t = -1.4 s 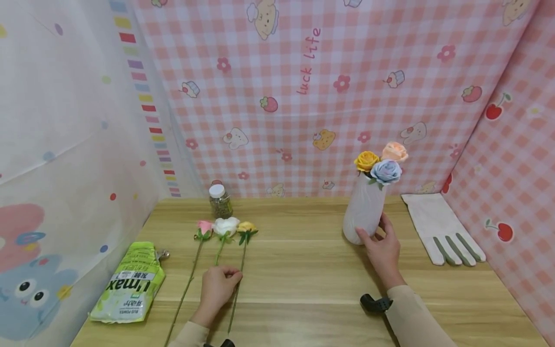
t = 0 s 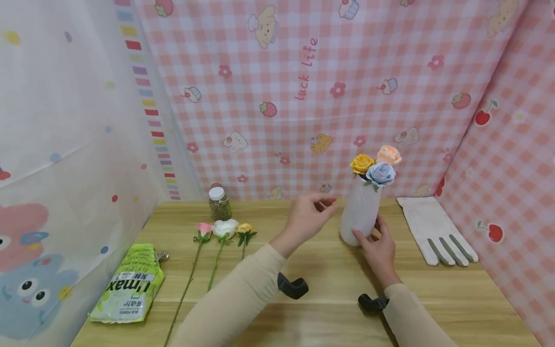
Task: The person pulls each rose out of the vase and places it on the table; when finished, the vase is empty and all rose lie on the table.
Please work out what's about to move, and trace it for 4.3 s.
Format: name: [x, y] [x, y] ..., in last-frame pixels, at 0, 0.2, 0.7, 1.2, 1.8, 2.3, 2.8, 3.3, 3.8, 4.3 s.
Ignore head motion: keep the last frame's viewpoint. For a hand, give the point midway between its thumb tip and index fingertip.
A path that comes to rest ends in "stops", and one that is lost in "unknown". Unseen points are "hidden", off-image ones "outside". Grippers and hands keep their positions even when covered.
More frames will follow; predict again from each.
light blue rose: [380, 174] [380, 174] [380, 174] [382, 174] [375, 160] [366, 156] [362, 155] [358, 150] [359, 148] [346, 138]
left hand: [333, 202] [355, 190] [373, 185] [373, 180] [368, 170] [364, 170] [361, 167] [358, 163] [361, 159] [351, 150]

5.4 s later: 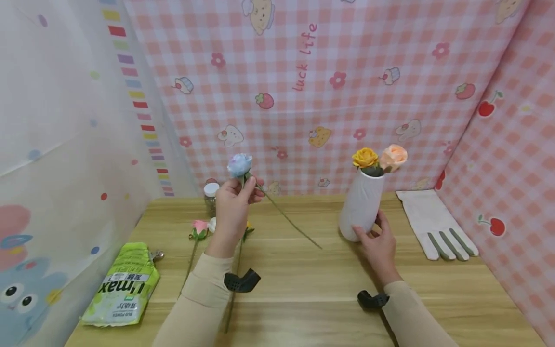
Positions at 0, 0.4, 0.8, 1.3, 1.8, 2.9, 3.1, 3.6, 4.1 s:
light blue rose: [240, 166] [257, 204] [260, 225] [259, 229] [267, 232] [262, 228] stops
left hand: [255, 178] [264, 216] [264, 238] [262, 240] [264, 244] [263, 246] [263, 246] [262, 245] [259, 232]

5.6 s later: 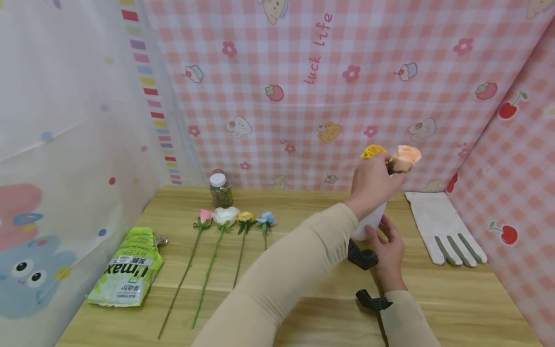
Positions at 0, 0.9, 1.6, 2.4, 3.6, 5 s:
peach rose: [406, 157] [401, 160] [405, 161] [398, 151] [357, 120] [285, 147]
left hand: [395, 169] [383, 167] [387, 169] [382, 162] [355, 136] [287, 162]

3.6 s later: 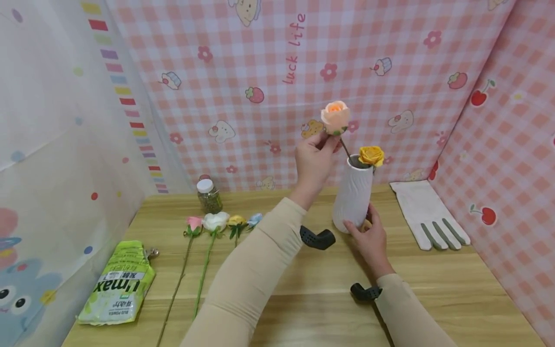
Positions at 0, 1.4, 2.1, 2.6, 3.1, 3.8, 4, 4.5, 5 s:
peach rose: [336, 118] [268, 148] [283, 217] [281, 222] [284, 223] [281, 223] stops
left hand: [335, 133] [271, 163] [281, 226] [281, 231] [281, 233] [283, 235] [282, 235] [285, 219] [345, 178]

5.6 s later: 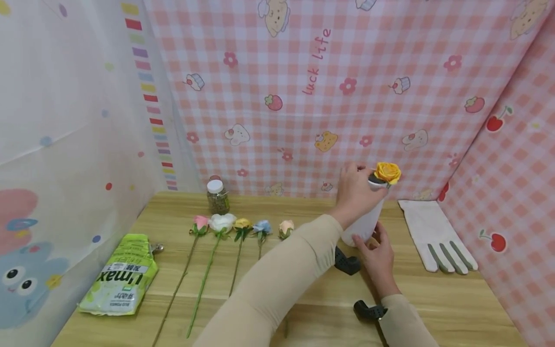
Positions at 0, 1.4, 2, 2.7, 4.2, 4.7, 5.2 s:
golden yellow rose: [388, 173] [389, 170] [371, 163] [358, 152] [319, 142] [306, 143] [304, 143]
left hand: [375, 180] [378, 178] [367, 173] [361, 163] [331, 149] [319, 146] [318, 146]

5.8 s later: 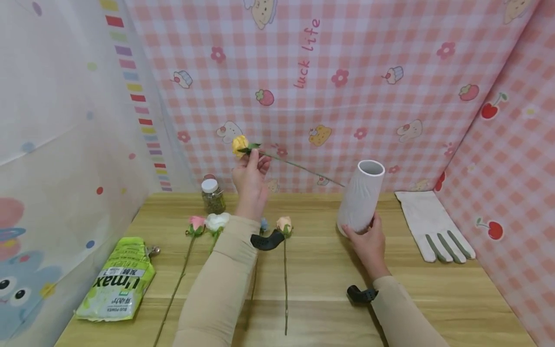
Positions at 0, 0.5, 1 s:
golden yellow rose: [241, 146] [293, 185] [314, 221]
left hand: [257, 149] [294, 193] [312, 229]

